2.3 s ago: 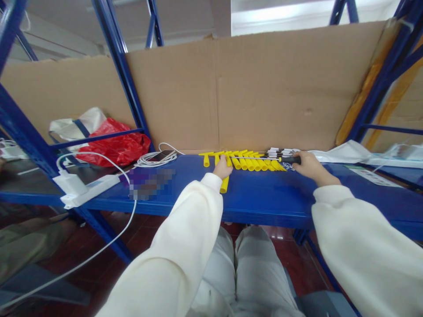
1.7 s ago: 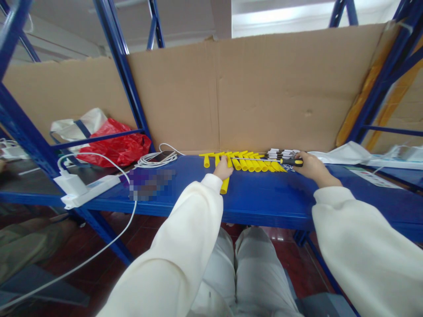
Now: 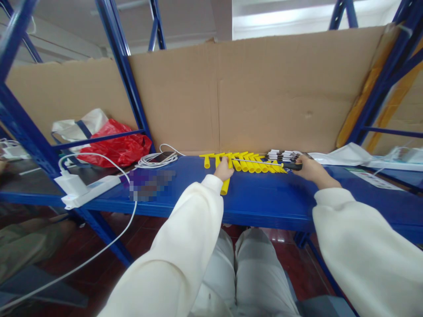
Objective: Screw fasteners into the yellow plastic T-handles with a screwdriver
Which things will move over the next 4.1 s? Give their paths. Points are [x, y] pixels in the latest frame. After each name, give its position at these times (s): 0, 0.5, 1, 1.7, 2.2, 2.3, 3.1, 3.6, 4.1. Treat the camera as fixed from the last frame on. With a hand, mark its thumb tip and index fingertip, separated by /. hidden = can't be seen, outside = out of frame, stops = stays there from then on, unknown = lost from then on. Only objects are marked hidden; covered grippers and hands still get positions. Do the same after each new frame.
black and yellow screwdriver: [282, 166] [282, 166] [282, 166] [282, 166] [284, 167] [284, 167] [281, 172] [280, 175] [272, 177]
yellow plastic T-handle: [227, 177] [227, 177] [227, 177] [226, 177] [227, 178] [227, 178] [227, 175] [227, 173] [249, 174]
left hand: [231, 170]/[231, 160] [231, 171]/[231, 160] [231, 170]/[231, 160] [232, 170]/[232, 159] [231, 171]/[232, 160] [231, 171]/[232, 159] [229, 167]/[232, 156] [230, 166]/[232, 153] [254, 170]/[263, 157]
right hand: [292, 170]/[293, 165] [290, 171]/[292, 166] [292, 171]/[290, 169] [290, 171]/[290, 168] [291, 172]/[294, 168] [292, 172]/[294, 167] [292, 178]/[291, 173] [291, 180]/[290, 176] [282, 181]/[281, 178]

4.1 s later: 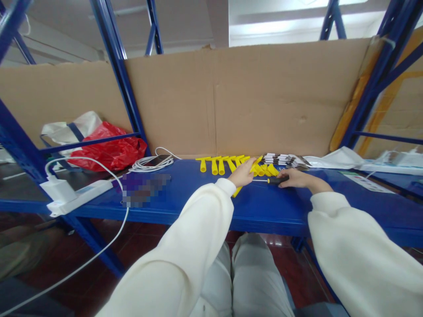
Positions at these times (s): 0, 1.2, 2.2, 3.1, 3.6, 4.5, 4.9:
yellow plastic T-handle: [245, 178] [272, 173] [263, 169] [282, 170] [275, 169] [263, 167] [260, 168]
gray metal scraper blade: hidden hidden hidden hidden [294, 166] [275, 163] [279, 162]
left hand: [251, 174]/[259, 160] [276, 173]/[283, 159] [269, 167]/[267, 156] [287, 163]/[287, 159] unknown
right hand: [278, 185]/[277, 182] [276, 161]/[285, 163] [289, 167]/[292, 167] [291, 171]/[291, 173] [297, 165]/[296, 165] [271, 169]/[277, 170] [278, 163]/[285, 166]

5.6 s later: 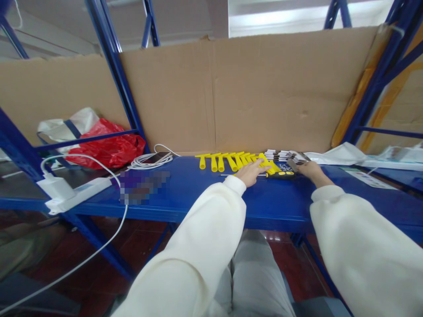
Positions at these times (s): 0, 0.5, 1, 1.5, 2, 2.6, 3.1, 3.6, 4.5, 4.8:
yellow plastic T-handle: [260, 163] [260, 163] [260, 164] [260, 164] [255, 161] [254, 157] [258, 149] [227, 158] [220, 163] [229, 164]
left hand: [250, 173]/[270, 167] [252, 173]/[271, 168] [254, 172]/[268, 167] [254, 172]/[270, 167] [250, 168]/[264, 162] [249, 165]/[259, 151] [249, 164]/[253, 151] [231, 163]/[230, 154] [223, 164]/[225, 163] [230, 168]/[226, 164]
right hand: [294, 167]/[294, 169] [295, 165]/[295, 165] [270, 164]/[260, 158] [274, 159]/[269, 158] [270, 163]/[270, 161] [254, 152]/[257, 156] [278, 141]/[281, 148] [268, 152]/[273, 154] [274, 161]/[273, 162] [272, 161]/[272, 162]

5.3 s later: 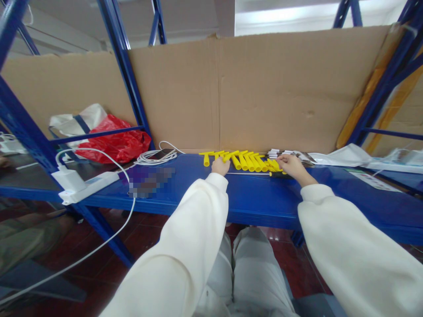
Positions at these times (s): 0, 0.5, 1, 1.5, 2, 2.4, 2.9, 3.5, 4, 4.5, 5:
black and yellow screwdriver: [270, 173] [270, 173] [270, 173] [270, 173] [270, 173] [270, 173] [263, 175] [257, 176] stops
yellow plastic T-handle: [231, 154] [244, 148] [258, 157] [241, 165] [234, 167] stops
right hand: [275, 161]/[276, 162] [273, 151]/[275, 156] [275, 150]/[278, 156] [261, 160]/[261, 166] unknown

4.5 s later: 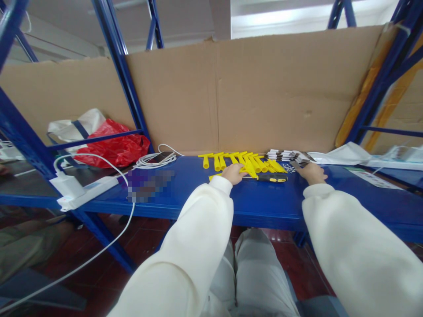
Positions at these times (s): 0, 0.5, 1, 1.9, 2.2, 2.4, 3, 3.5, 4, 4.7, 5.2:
gray metal scraper blade: hidden [299, 160] [276, 153] [255, 159] [253, 162] [254, 161] [256, 164] [264, 169] [260, 165] stops
small yellow clamp plate: hidden hidden hidden hidden hidden hidden hidden hidden hidden [277, 165] [289, 157]
left hand: [244, 172]/[244, 168] [244, 172]/[245, 168] [245, 172]/[244, 168] [243, 168]/[244, 164] [244, 168]/[245, 163] [245, 168]/[246, 163] [246, 170]/[254, 164] [250, 173]/[262, 168] [249, 170]/[257, 165] stops
right hand: [290, 165]/[300, 166] [289, 165]/[300, 164] [278, 155]/[282, 160] [255, 164]/[258, 168] [253, 168]/[258, 171] [254, 170]/[258, 171] [255, 168]/[257, 170] [257, 161]/[262, 165] [278, 162]/[278, 165] [280, 167]/[280, 171] [287, 152]/[289, 152]

